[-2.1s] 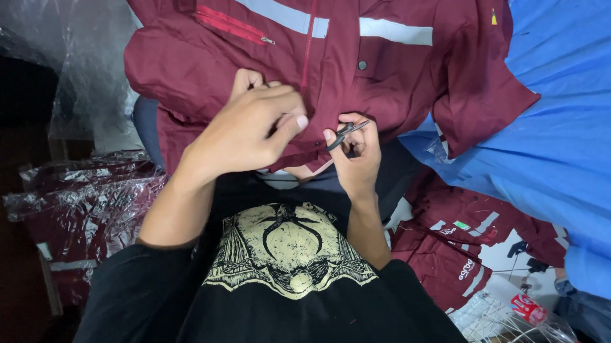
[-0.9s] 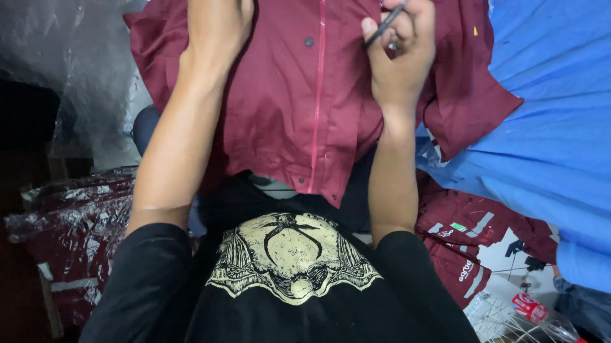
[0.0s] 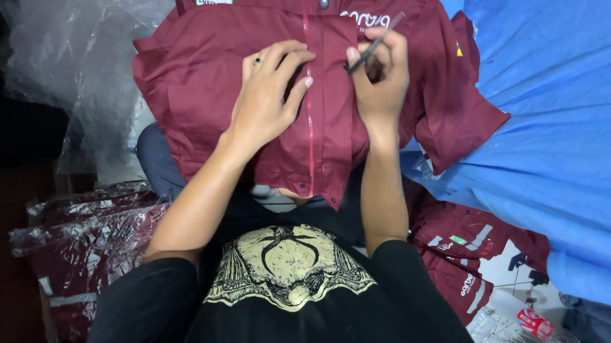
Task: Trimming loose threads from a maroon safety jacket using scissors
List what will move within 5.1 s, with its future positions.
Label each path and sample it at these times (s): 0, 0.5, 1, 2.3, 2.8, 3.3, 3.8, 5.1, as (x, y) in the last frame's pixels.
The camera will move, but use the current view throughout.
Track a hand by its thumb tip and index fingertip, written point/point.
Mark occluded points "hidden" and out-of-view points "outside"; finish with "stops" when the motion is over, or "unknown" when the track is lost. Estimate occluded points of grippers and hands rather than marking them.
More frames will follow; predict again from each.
small black-handled scissors: (372, 46) (369, 80) (370, 72) (376, 72) (376, 73) (375, 74) stops
left hand: (309, 78)/(312, 58) (315, 89)/(311, 70) (318, 89)/(309, 93) (327, 139)/(331, 96) (317, 150)/(332, 126) (317, 170)/(314, 170) (325, 122)/(322, 117) (305, 178)/(309, 180)
right hand: (351, 51)/(367, 39) (350, 84)/(365, 72) (348, 80)/(364, 61) (347, 86)/(361, 71) stops

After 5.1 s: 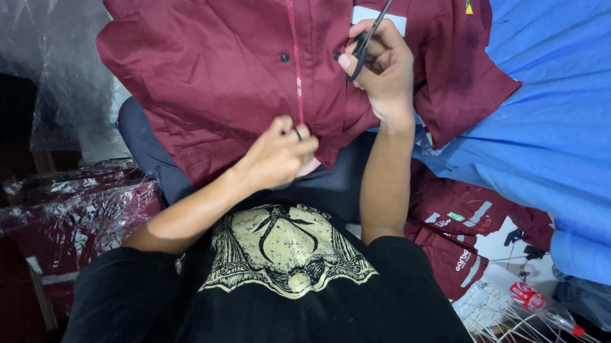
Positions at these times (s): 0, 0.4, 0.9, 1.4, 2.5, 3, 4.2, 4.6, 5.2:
left hand: (298, 156)/(302, 159) (314, 161)/(324, 142) (317, 171)/(330, 148) (306, 116)/(312, 111) (301, 78)/(311, 67) (304, 64)/(300, 76) (285, 95)/(287, 97) (302, 64)/(304, 71) (282, 92)/(296, 102)
right hand: (338, 56)/(353, 37) (339, 55)/(353, 36) (339, 56)/(354, 37) (338, 61)/(353, 40) (334, 64)/(347, 44) (329, 65)/(343, 46) (333, 63)/(348, 44) stops

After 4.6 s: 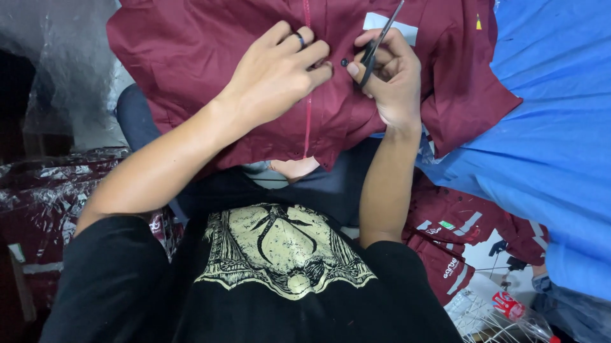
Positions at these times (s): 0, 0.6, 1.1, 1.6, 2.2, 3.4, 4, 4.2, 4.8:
maroon safety jacket: (325, 55) (327, 54) (327, 56) (326, 58) (324, 60) (324, 75) (319, 81) stops
small black-handled scissors: (377, 46) (381, 44) (380, 47) (377, 46) (375, 48) (315, 188) (299, 185) (301, 182) (343, 175)
left hand: (318, 62)/(319, 69) (296, 89)/(310, 99) (313, 105)/(320, 87) (311, 118)/(313, 126) (312, 173)/(307, 174) (286, 163)/(289, 168) (286, 177)/(290, 186) (286, 178)/(289, 187) (174, 128)/(189, 136)
right hand: (346, 64)/(360, 46) (347, 61)/(362, 45) (347, 63)/(362, 46) (346, 62)/(362, 45) (345, 66)/(360, 47) (315, 211)/(303, 181) (304, 198)/(296, 185) (304, 197)/(298, 183) (331, 194)/(332, 173)

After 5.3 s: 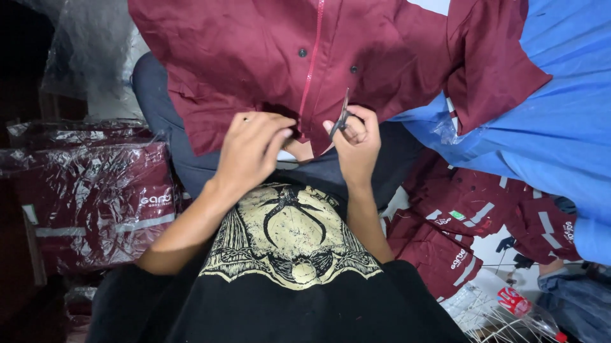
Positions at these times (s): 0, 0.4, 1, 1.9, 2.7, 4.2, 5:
maroon safety jacket: (339, 57) (341, 61) (339, 64) (341, 57) (347, 51) (358, 47) (356, 50)
small black-handled scissors: (342, 119) (352, 130) (350, 134) (360, 122) (345, 107) (367, 143) (364, 138)
left hand: (286, 130)/(293, 121) (307, 135)/(314, 132) (294, 123)/(296, 118) (289, 130)/(288, 125) (317, 133)/(315, 125) (323, 124)/(324, 131) (321, 125)/(321, 132)
right hand: (326, 125)/(348, 109) (330, 141)/(348, 123) (327, 144)/(345, 127) (335, 132)/(358, 112) (323, 118)/(345, 95) (367, 149)/(369, 132) (366, 141)/(365, 125)

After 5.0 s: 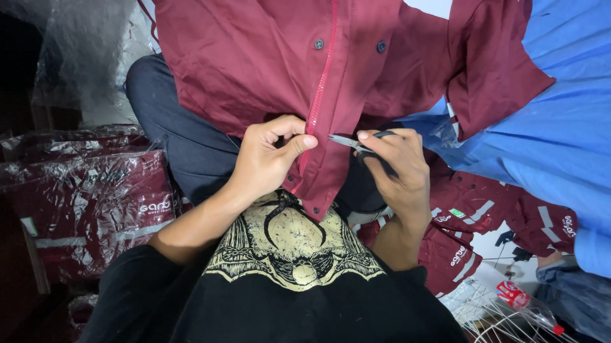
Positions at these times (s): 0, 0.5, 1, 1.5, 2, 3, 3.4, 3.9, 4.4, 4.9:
small black-handled scissors: (361, 147) (367, 146) (363, 149) (360, 149) (363, 153) (357, 155) (357, 177) (357, 172) (325, 181) (324, 198)
right hand: (363, 149)/(361, 134) (369, 148)/(367, 135) (365, 152)/(360, 135) (364, 151)/(357, 137) (368, 154)/(360, 139) (365, 155)/(361, 144) (370, 186)/(360, 164) (364, 184)/(351, 160) (335, 193)/(316, 161) (338, 203)/(318, 166)

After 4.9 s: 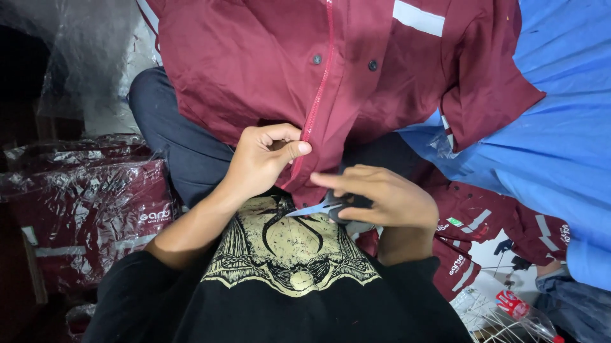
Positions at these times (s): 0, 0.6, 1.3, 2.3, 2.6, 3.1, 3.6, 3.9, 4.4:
small black-handled scissors: (323, 207) (329, 189) (358, 151) (353, 158) (363, 147) (332, 171) (343, 204) (411, 121) (370, 109)
left hand: (310, 143)/(310, 147) (311, 146)/(311, 148) (309, 143)/(310, 146) (309, 146)/(309, 149) (311, 145)/(310, 149) (312, 142)/(309, 146) (310, 146)/(308, 145) (310, 148)/(310, 145) (300, 135)/(281, 93)
right hand: (337, 211)/(316, 176) (340, 199)/(326, 155) (365, 159)/(363, 132) (362, 159)/(361, 141) (355, 149)/(371, 125) (339, 177)/(340, 151) (354, 201)/(337, 183) (380, 136)/(404, 108) (346, 122)/(370, 97)

